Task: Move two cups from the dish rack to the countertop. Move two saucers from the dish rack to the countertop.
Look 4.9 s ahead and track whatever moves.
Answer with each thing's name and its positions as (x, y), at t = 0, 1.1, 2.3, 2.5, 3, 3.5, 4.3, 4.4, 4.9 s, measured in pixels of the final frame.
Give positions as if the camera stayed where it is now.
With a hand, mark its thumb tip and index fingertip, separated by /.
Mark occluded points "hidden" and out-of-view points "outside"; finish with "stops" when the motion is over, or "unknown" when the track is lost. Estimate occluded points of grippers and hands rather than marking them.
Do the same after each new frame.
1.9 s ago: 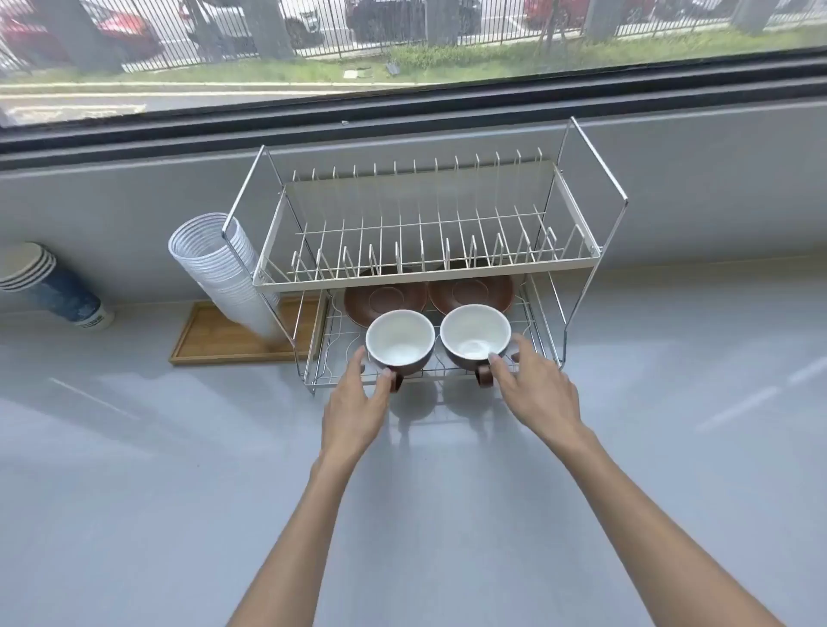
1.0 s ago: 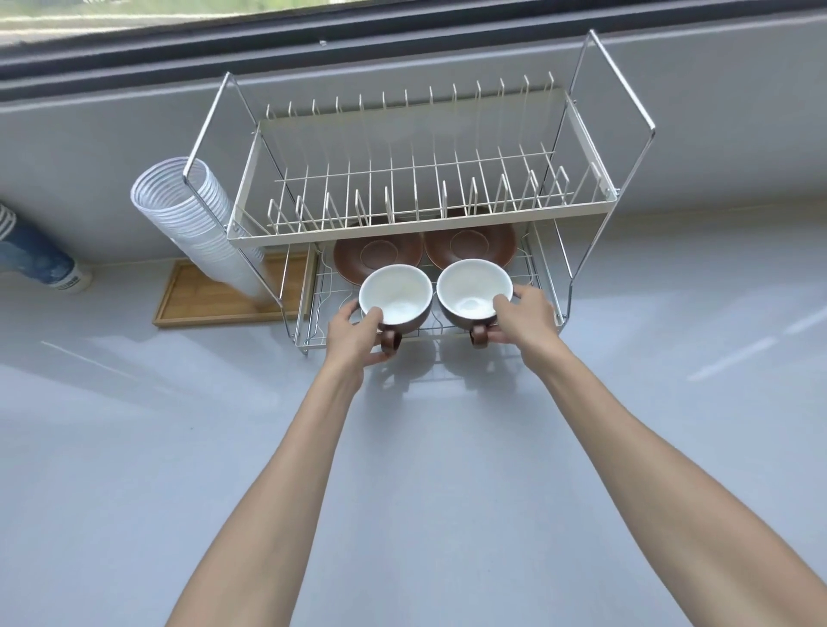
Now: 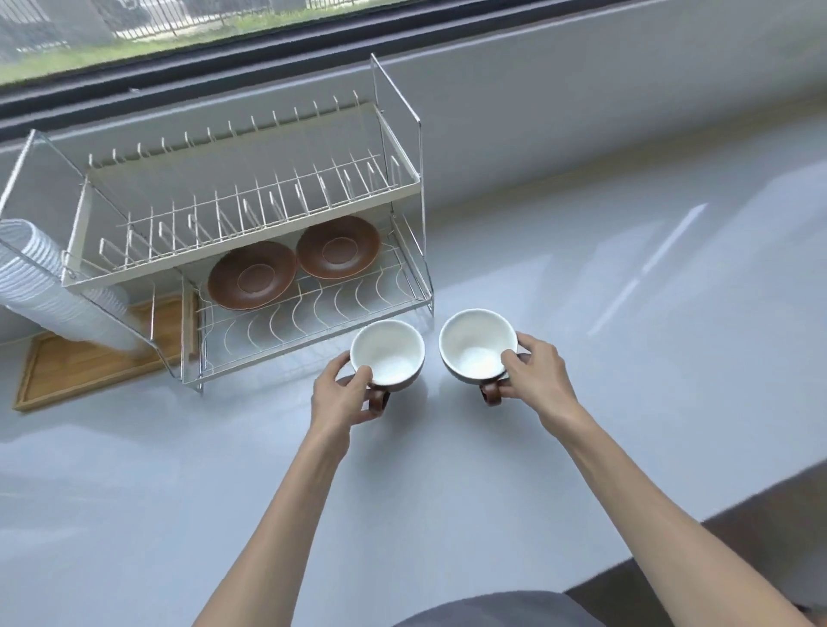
brown cup with white interior: (386, 356) (482, 339) stops
brown cup with white interior: (478, 346) (574, 352) (577, 358) stops
brown saucer: (337, 248) (337, 248) (337, 248) (337, 248) (337, 248) (337, 248) (335, 244) (336, 245) (340, 268)
left hand: (365, 378)/(356, 353) (460, 357)/(451, 335) (462, 354)/(452, 336) (451, 353)/(444, 339) (321, 310)/(313, 294) (309, 296)/(287, 267) (327, 259)/(297, 247) (327, 257)/(297, 246) (322, 271)/(287, 262)
right hand: (515, 362)/(497, 347) (607, 380)/(593, 355) (600, 367)/(622, 345) (561, 343)/(568, 320) (405, 290)/(412, 282) (357, 263)/(364, 235) (357, 245)/(370, 254) (367, 258)/(375, 253) (355, 243)/(369, 247)

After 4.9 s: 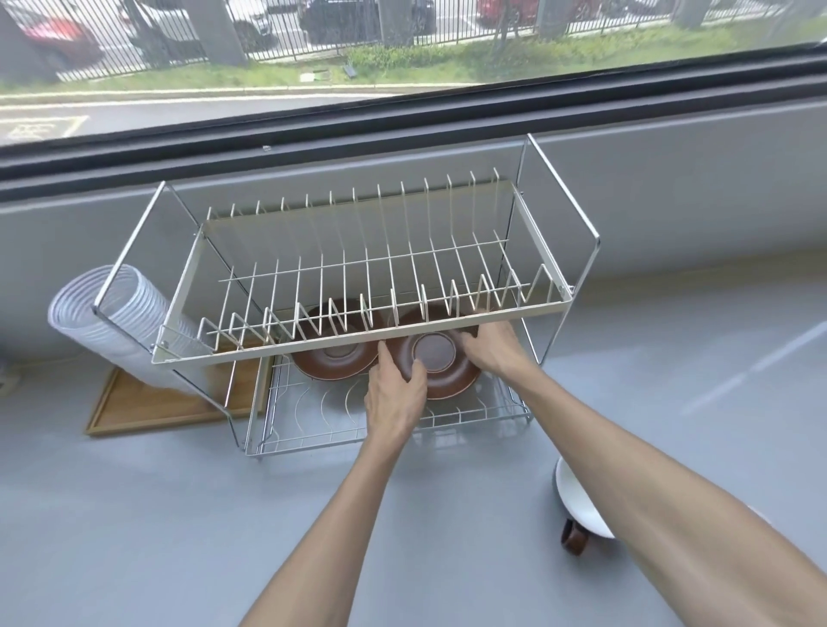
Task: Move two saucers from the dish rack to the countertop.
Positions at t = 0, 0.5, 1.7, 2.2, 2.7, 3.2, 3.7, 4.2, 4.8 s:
brown saucer: (434, 353) (427, 415) outside outside stops
left hand: (417, 360)/(378, 337) (390, 412)/(356, 387) outside/(536, 607) outside/(589, 618) outside (501, 591)/(492, 546) (349, 457)/(345, 416) (319, 384)/(294, 353) (319, 340)/(297, 328)
right hand: (457, 329)/(469, 332) (487, 418)/(470, 398) outside outside outside (598, 594)/(600, 562) (431, 455)/(440, 422) (369, 381)/(380, 344) (340, 338)/(371, 347)

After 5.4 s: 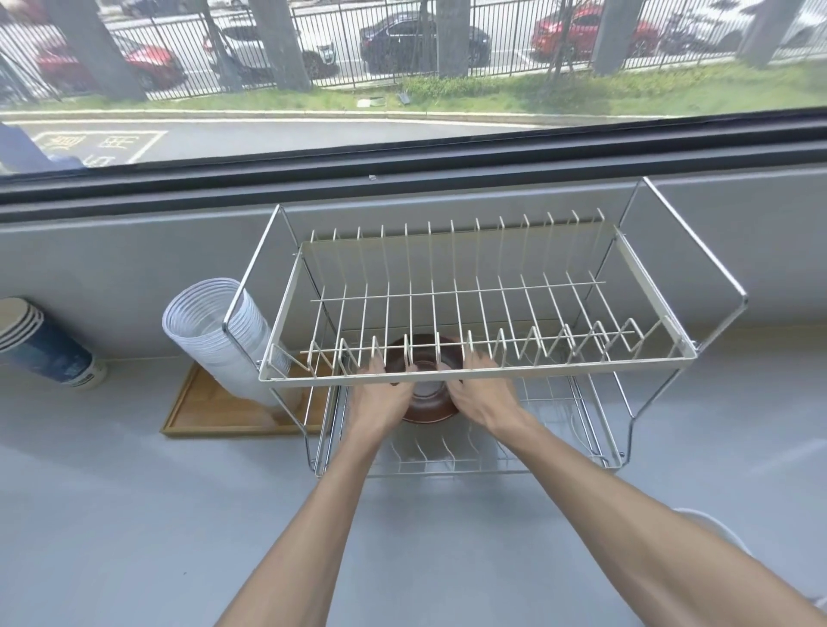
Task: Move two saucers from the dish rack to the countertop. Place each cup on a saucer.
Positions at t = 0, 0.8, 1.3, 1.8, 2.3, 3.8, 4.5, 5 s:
brown saucer: (425, 378) (484, 518) outside outside outside outside stops
left hand: (420, 364)/(387, 350) (478, 499)/(450, 468) outside/(499, 583) outside outside outside outside outside
right hand: (444, 368)/(460, 360) (521, 508)/(525, 487) outside outside outside outside outside outside

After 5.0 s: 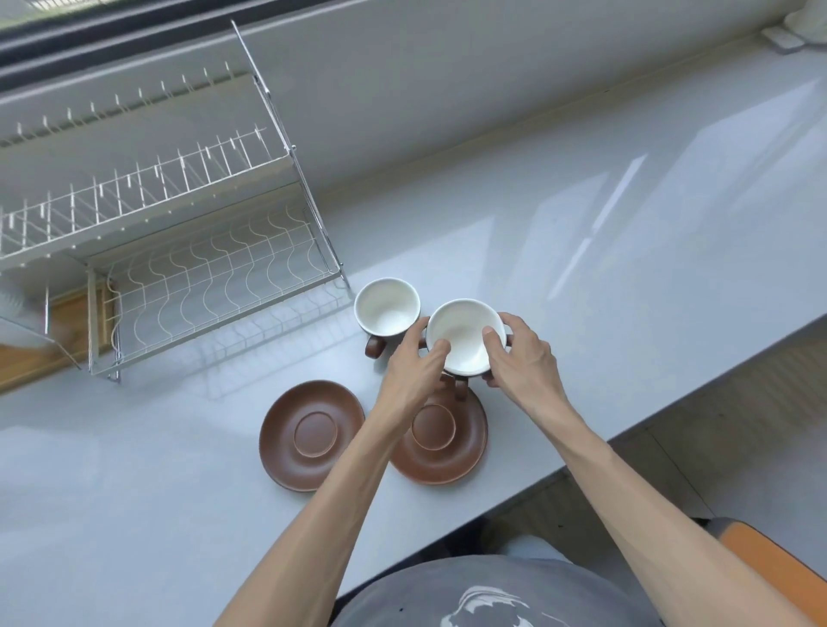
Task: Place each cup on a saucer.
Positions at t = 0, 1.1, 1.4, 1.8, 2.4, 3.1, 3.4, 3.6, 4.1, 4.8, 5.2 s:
brown cup with white interior: (386, 308) (386, 308) (386, 308) (386, 308) (386, 308) (387, 305) (388, 307) (385, 310) (337, 343) (299, 421) (298, 431)
brown cup with white interior: (465, 337) (430, 420) (431, 419) (435, 418) stops
left hand: (446, 346)/(443, 322) (397, 434)/(403, 404) (398, 428)/(401, 403) (403, 416)/(406, 397) (366, 331)/(354, 303) (373, 305)/(360, 287) (373, 306)/(363, 288) (370, 308)/(357, 288) (317, 346)/(307, 320) (274, 427)/(263, 401) (271, 441)/(262, 413)
right hand: (485, 327)/(491, 319) (445, 412)/(454, 397) (447, 409)/(458, 394) (457, 399)/(468, 398) (420, 326)/(435, 296) (395, 301)/(416, 285) (397, 299)/(418, 287) (393, 303)/(416, 289) (348, 332)/(371, 312) (305, 411)/(329, 382) (304, 422)/(329, 392)

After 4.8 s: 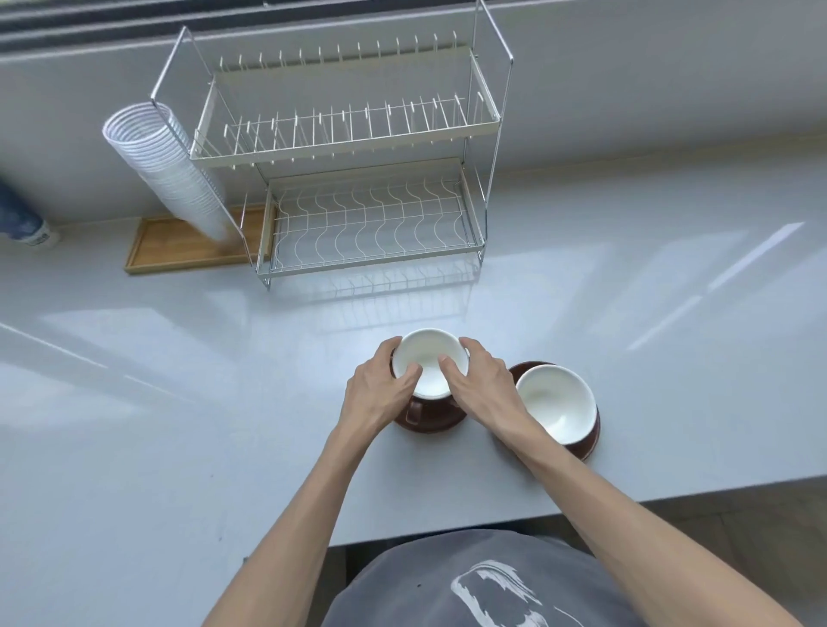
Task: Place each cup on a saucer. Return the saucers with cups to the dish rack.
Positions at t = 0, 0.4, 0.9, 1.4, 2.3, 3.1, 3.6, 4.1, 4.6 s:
brown cup with white interior: (430, 365) (425, 374) (426, 372) (425, 372) (422, 347) (408, 225) (414, 186) (418, 181) (419, 181)
brown saucer: (430, 389) (430, 389) (430, 389) (426, 385) (425, 363) (414, 251) (420, 211) (424, 205) (424, 203)
left hand: (413, 361)/(402, 337) (406, 373)/(397, 348) (409, 371)/(402, 349) (390, 350)/(393, 345) (387, 332)/(396, 335) (373, 223)/(378, 227) (385, 187)/(387, 193) (391, 184)/(393, 181) (400, 175)/(399, 190)
right hand: (445, 356)/(462, 340) (439, 366)/(458, 349) (440, 363)/(457, 347) (459, 349)/(461, 350) (454, 318)/(447, 329) (431, 189)/(435, 222) (434, 156)/(434, 178) (441, 153)/(446, 170) (438, 162)/(434, 169)

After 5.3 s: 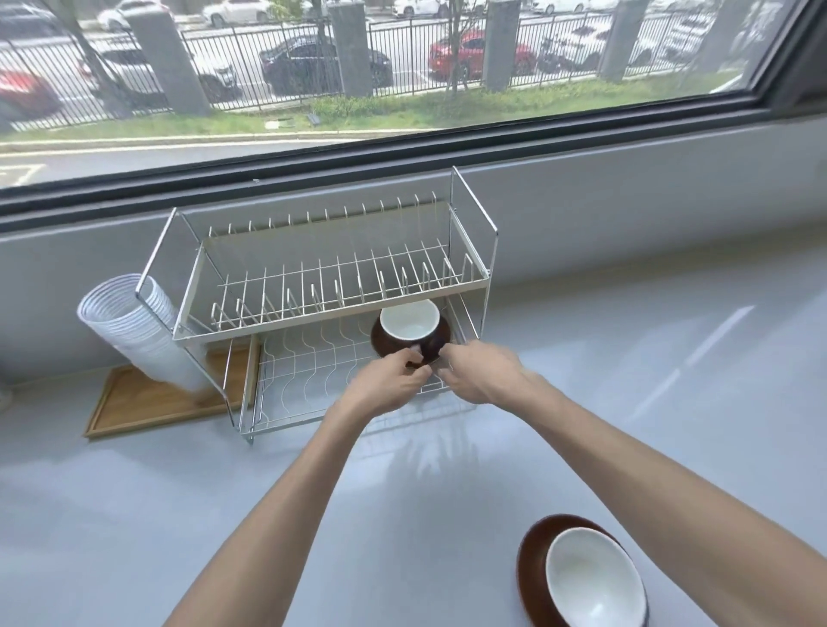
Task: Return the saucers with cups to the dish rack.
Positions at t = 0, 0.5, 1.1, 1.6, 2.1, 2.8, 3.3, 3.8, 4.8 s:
brown cup with white interior: (594, 580) (594, 580) (594, 580) (575, 571) (573, 571) (517, 544) (442, 512) (372, 443) (308, 355)
brown saucer: (578, 579) (578, 579) (578, 579) (562, 577) (561, 578) (512, 557) (446, 528) (383, 462) (320, 377)
left hand: (427, 364)/(421, 356) (482, 431)/(462, 386) (559, 549)/(529, 494) (568, 561)/(548, 528) (553, 549)/(553, 534) (489, 529)/(497, 513) (403, 504)/(415, 488) (321, 431)/(336, 445) (268, 346)/(279, 358)
right hand: (445, 364)/(451, 359) (505, 415)/(517, 373) (624, 555)/(645, 513) (632, 565)/(632, 537) (633, 563)/(613, 542) (565, 529)/(549, 520) (476, 488)/(466, 489) (397, 413)/(399, 439) (334, 330)/(333, 345)

